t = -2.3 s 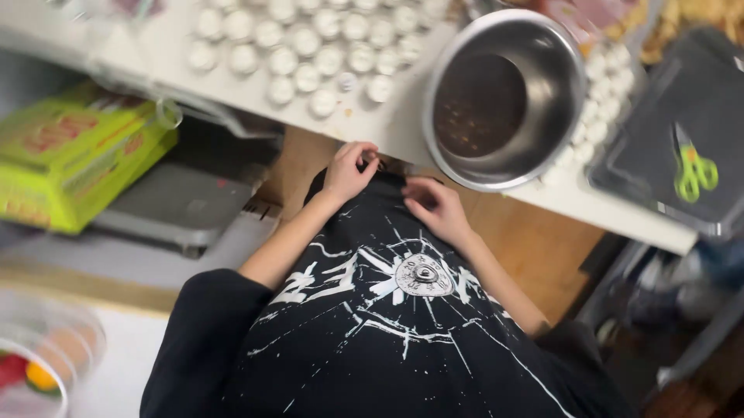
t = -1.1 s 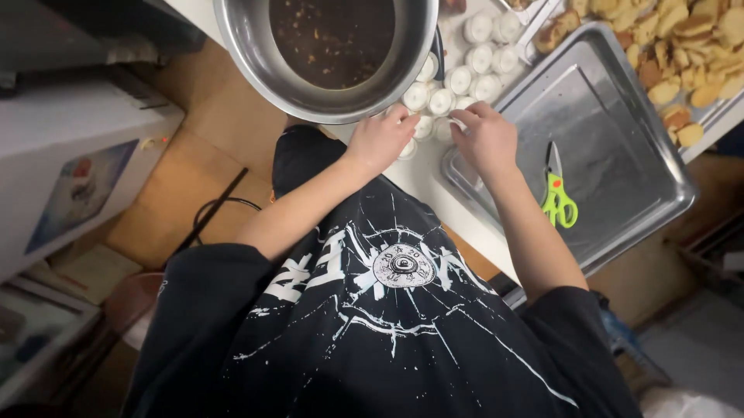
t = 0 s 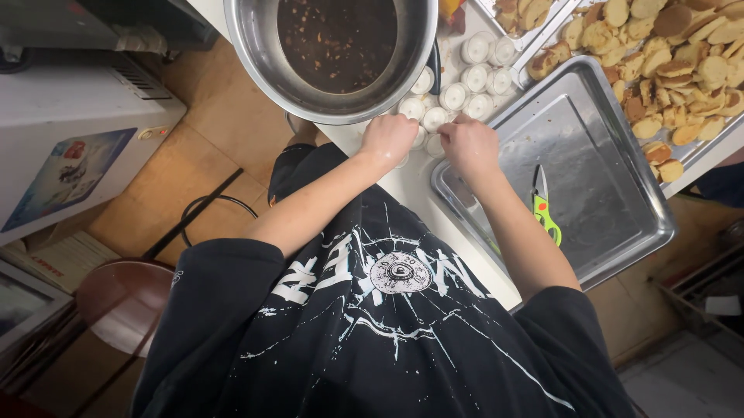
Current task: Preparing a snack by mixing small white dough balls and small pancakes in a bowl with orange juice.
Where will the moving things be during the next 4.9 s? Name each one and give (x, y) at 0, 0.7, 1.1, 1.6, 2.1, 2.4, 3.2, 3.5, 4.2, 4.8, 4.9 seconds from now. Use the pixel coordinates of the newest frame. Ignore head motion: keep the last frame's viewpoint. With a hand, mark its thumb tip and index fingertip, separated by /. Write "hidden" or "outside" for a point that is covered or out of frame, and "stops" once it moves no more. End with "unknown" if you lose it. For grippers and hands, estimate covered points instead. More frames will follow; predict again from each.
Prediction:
bunch of small white cups: (410, 118) (415, 124) (439, 115) (385, 41) outside outside outside stops
bunch of small white cups: (437, 129) (441, 136) (464, 131) (423, 59) (261, 14) (273, 16) (325, 31) stops
left hand: (403, 134)/(403, 134) (407, 140)/(410, 140) (431, 129)/(431, 130) (368, 61)/(370, 57) (208, 5)/(206, 7) (234, 6)/(234, 7) (241, 70)/(240, 71) (271, 61)/(276, 50) (293, 51)/(298, 28) (253, 26)/outside (255, 20)/outside
right hand: (446, 136)/(441, 133) (447, 146)/(444, 141) (471, 143)/(468, 135) (432, 72)/(428, 63) (269, 20)/(269, 17) (279, 27)/(276, 25) outside outside outside (298, 108)/(324, 80) (293, 96)/(341, 68)

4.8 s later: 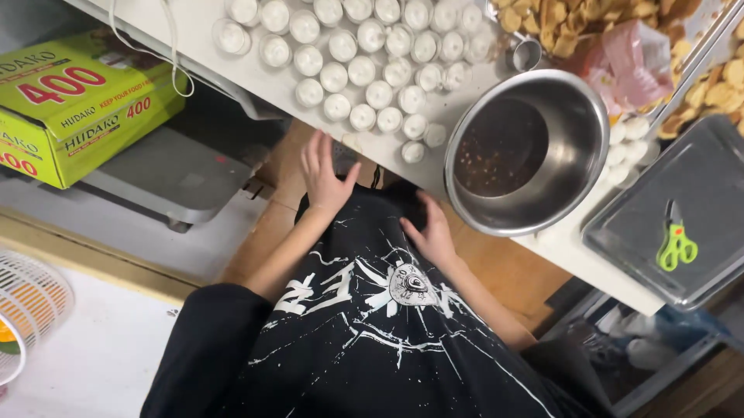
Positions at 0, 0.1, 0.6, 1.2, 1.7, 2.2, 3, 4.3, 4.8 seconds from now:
bunch of small white cups: (350, 111) (350, 111) (344, 129) (333, 128) (346, 149) (346, 149) hidden hidden hidden
bunch of small white cups: (420, 138) (420, 138) (427, 129) (416, 117) (414, 148) (414, 148) hidden hidden hidden
large cluster of white cups: (360, 52) (360, 52) (365, 75) (358, 67) (433, 116) stops
pair of small white cups: hidden hidden hidden hidden hidden hidden (555, 248) (592, 190) (587, 188)
bunch of small white cups: (625, 151) (625, 151) (625, 151) (625, 151) (625, 151) (625, 151) (625, 151) (625, 151) (685, 203)
left hand: (359, 166)/(333, 138) (360, 161)/(310, 123) (362, 142)/(283, 100) (362, 131)/(279, 97) (363, 179)/(315, 128) (405, 260)/(408, 253) (555, 249)/(550, 248) (587, 207)/(594, 193) (579, 206)/(578, 204)
right hand: (403, 220)/(421, 192) (395, 208)/(432, 177) (392, 142)/(464, 125) (384, 128)/(455, 106) (373, 190)/(421, 162) (521, 281)/(524, 276) (649, 174)/(645, 164) (652, 187)/(645, 161) (651, 176)/(646, 170)

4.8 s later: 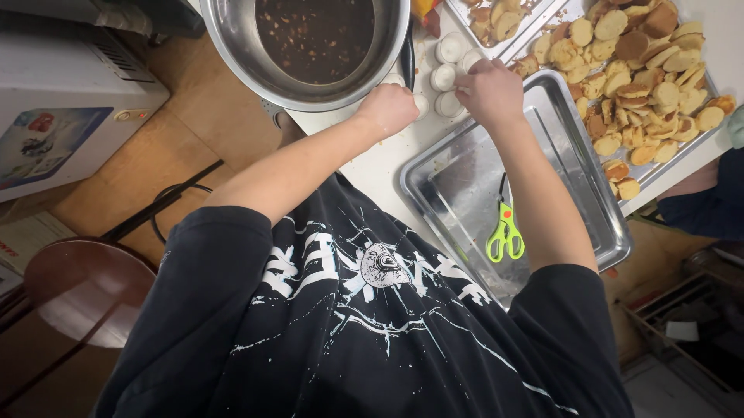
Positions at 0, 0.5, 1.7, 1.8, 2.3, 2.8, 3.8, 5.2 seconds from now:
pair of small white cups: (407, 94) (407, 94) outside outside outside outside hidden hidden
bunch of small white cups: (453, 82) (448, 86) (240, 46) (255, 33) (275, 21) (274, 8) hidden hidden
pair of small white cups: (450, 49) (450, 49) (450, 49) (450, 49) (450, 49) (450, 49) (480, 91) outside
left hand: (395, 113)/(396, 111) (398, 111)/(396, 112) outside outside outside/(237, 3) outside (324, 112)/(325, 103) outside
right hand: (459, 92)/(456, 83) (456, 92)/(451, 89) (261, 58)/(255, 49) (269, 43)/(264, 38) (295, 28)/(296, 31) (352, 82)/(358, 67) (492, 88)/(500, 92) outside

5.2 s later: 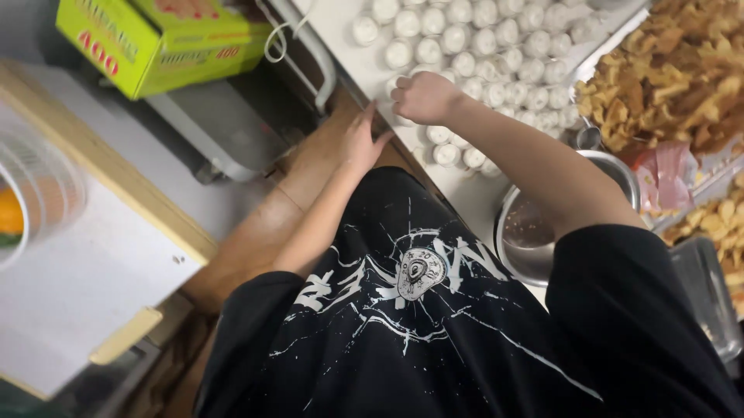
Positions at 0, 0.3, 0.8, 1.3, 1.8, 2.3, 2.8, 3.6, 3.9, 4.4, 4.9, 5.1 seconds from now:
steel mixing bowl: (558, 221) (558, 221) (558, 221) (558, 221) (508, 155) (518, 175) (511, 167) (487, 157) (474, 149) (500, 111) stops
shallow steel tray: (703, 296) (703, 296) (703, 296) (703, 296) (703, 296) (703, 296) (669, 277) (604, 251) stops
green-handled scissors: (666, 325) (666, 325) (666, 325) (666, 325) (666, 325) (666, 325) (666, 325) (666, 325) (573, 288) (615, 130) (621, 161) (621, 161)
pair of small white cups: (399, 95) (428, 106) (428, 106) hidden hidden hidden hidden hidden hidden hidden hidden hidden
left hand: (391, 130)/(376, 101) (398, 122)/(381, 91) (426, 152)/(426, 140) (503, 174)/(515, 159) (452, 146)/(441, 122) (464, 174)/(455, 151) (454, 165)/(448, 151) (430, 154)/(422, 148) (414, 151)/(406, 141) (418, 159)/(411, 150) (431, 145)/(422, 132) (434, 146)/(424, 133)
right hand: (413, 109)/(412, 109) (430, 142)/(429, 131) (595, 265)/(607, 261) (700, 228)/(724, 223) (737, 219)/outside (715, 223)/outside (534, 242)/(550, 244) (555, 276)/(576, 279) (566, 300)/(593, 290) (602, 147)/(628, 137) outside outside

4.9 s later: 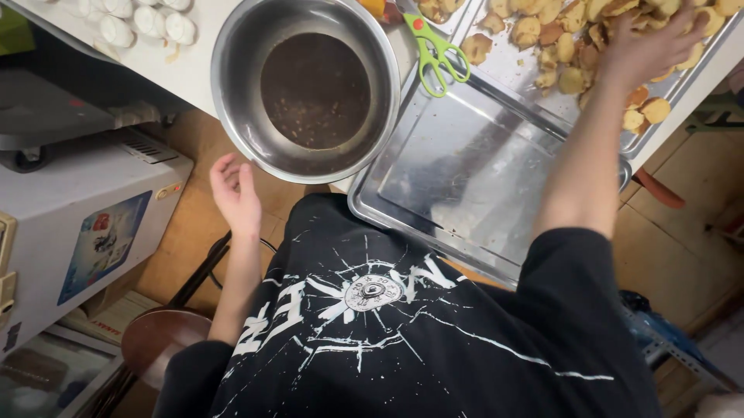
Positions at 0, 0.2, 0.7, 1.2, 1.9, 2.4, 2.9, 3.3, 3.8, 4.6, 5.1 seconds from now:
handful of small round pancakes: hidden hidden (644, 16) (639, 15) (547, 105) (334, 162) (328, 155) (319, 154) (319, 164) (331, 163) (331, 163)
left hand: (246, 167)/(232, 156) (251, 166)/(237, 155) (258, 185)/(242, 176) (266, 184)/(250, 172) (317, 176)/(311, 154) (296, 177)/(289, 156) (290, 179)/(286, 160) (290, 178)/(287, 161) (308, 176)/(304, 158) (312, 127)/(352, 142) (322, 126)/(353, 137)
right hand: (620, 25)/(685, 4) (636, 29)/outside outside (613, 12)/outside (538, 102)/(572, 77) (336, 183)/(341, 138) (349, 178)/(347, 145) (349, 159)/(351, 130) (354, 135)/(362, 120) (324, 196)/(335, 156) (349, 161)/(355, 145)

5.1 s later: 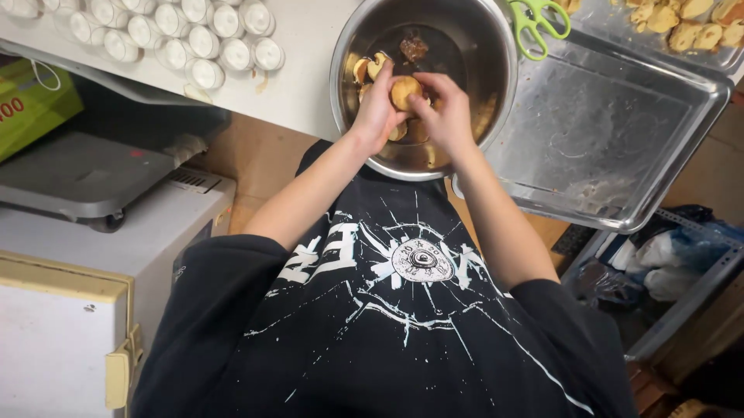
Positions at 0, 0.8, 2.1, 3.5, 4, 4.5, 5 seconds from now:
small round soaked pancake: (405, 93) (416, 73) (398, 107) (518, 123) stops
small round soaked pancake: hidden hidden hidden (389, 86) (399, 89) (387, 104) (395, 94)
left hand: (380, 65)/(412, 77) (392, 83)/(399, 77) (381, 54)/(422, 71) (395, 115)/(397, 96) (398, 83)/(400, 68) (365, 60)/(407, 69) (371, 68)/(395, 70)
right hand: (413, 98)/(418, 78) (418, 79)/(427, 67) (392, 133)/(396, 82) (547, 111)/(566, 96) (449, 110)/(457, 79) (373, 144)/(389, 77) (404, 101)/(411, 72)

